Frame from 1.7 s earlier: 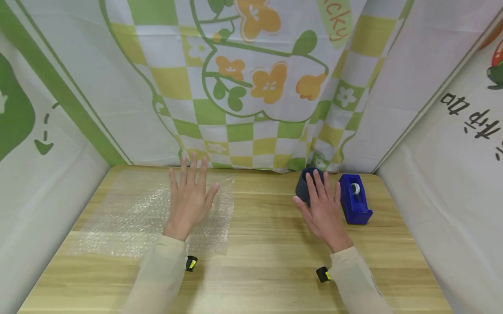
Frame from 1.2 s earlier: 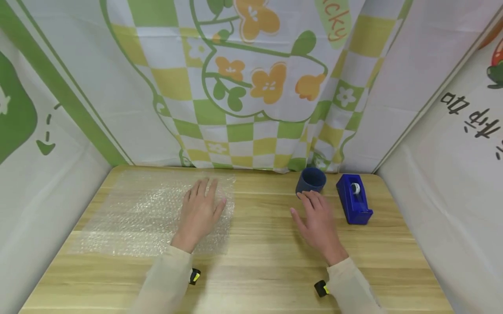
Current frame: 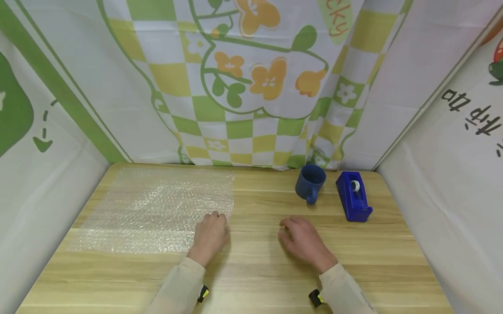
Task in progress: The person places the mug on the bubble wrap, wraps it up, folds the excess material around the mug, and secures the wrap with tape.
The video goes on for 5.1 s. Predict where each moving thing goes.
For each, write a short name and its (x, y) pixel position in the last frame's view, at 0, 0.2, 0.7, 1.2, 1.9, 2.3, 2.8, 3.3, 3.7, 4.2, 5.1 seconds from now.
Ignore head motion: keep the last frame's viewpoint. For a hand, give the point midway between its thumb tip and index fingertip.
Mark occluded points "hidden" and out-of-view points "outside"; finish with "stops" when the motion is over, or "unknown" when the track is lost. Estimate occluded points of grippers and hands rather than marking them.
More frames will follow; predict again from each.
clear bubble wrap sheet: (156, 209) (156, 209) (156, 209) (178, 212) (201, 217) (199, 215) (199, 215) (199, 215) (199, 211) (212, 207) (236, 216)
left hand: (217, 227) (216, 228) (217, 230) (235, 238) (258, 241) (245, 228) (230, 220) (220, 219) (220, 219) (217, 218) (217, 221)
right hand: (273, 227) (273, 228) (275, 233) (277, 234) (278, 228) (272, 228) (262, 230) (257, 229) (256, 230) (261, 223) (293, 216)

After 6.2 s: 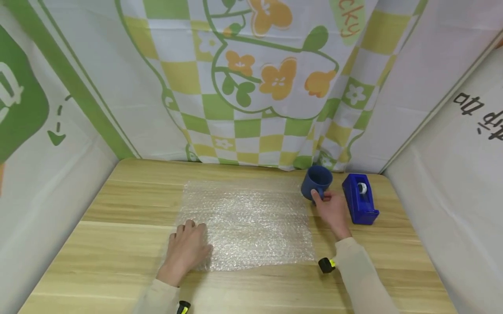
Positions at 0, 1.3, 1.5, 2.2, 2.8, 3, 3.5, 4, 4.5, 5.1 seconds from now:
dark blue mug: (317, 183) (294, 193) (278, 199) (258, 205) stops
left hand: (203, 237) (218, 233) stops
right hand: (308, 193) (286, 207) (273, 214) (257, 223) (259, 223) (262, 221) (257, 226) (251, 225) (255, 227) (295, 249)

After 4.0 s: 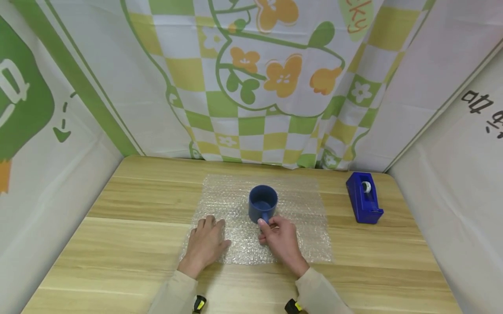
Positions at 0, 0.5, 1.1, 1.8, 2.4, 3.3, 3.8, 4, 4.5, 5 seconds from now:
clear bubble wrap sheet: (253, 225) (253, 225) (253, 225) (252, 223) (245, 219) (240, 216) stops
right hand: (254, 223) (258, 225) (299, 248) (311, 235) (291, 206) (250, 182) (245, 185) stops

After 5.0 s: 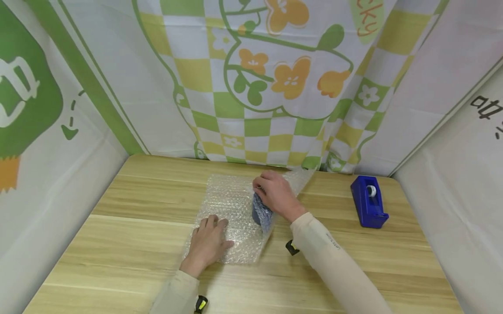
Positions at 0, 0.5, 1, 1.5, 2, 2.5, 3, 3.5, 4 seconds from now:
clear bubble wrap sheet: (247, 216) (246, 218) (247, 218) (246, 217) (245, 215) (248, 215) (249, 216) (255, 217) (269, 212)
left hand: (225, 230) (225, 230) (218, 209) (208, 187) (217, 185) (237, 186) (244, 185) (250, 197) (257, 199)
right hand: (248, 187) (248, 199) (247, 199) (246, 200) (246, 200) (246, 200) (249, 198) (262, 189) (275, 198)

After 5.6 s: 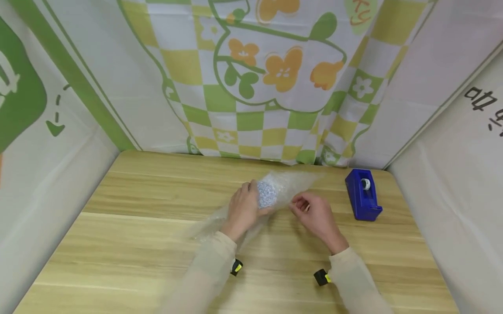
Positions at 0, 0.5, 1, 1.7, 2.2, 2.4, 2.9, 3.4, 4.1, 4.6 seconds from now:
clear bubble wrap sheet: (268, 200) (268, 207) stops
right hand: (283, 205) (276, 209) (275, 201) (275, 204) (275, 203) (278, 204) (279, 204) (281, 207) (279, 202) (284, 193)

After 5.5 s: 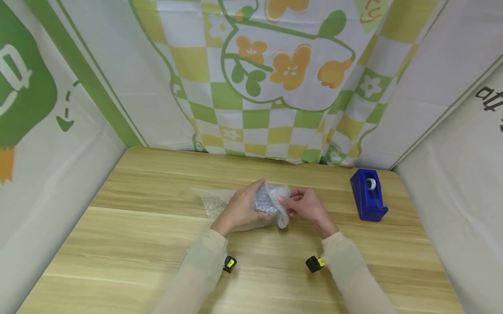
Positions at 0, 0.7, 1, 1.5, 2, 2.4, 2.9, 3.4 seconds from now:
clear bubble wrap sheet: (266, 208) (266, 205) (264, 206) (260, 205) (253, 208) stops
left hand: (260, 197) (260, 197) (259, 196) (256, 198) (235, 205) (236, 208) (231, 205) (236, 200)
right hand: (276, 198) (268, 187) (260, 191) stops

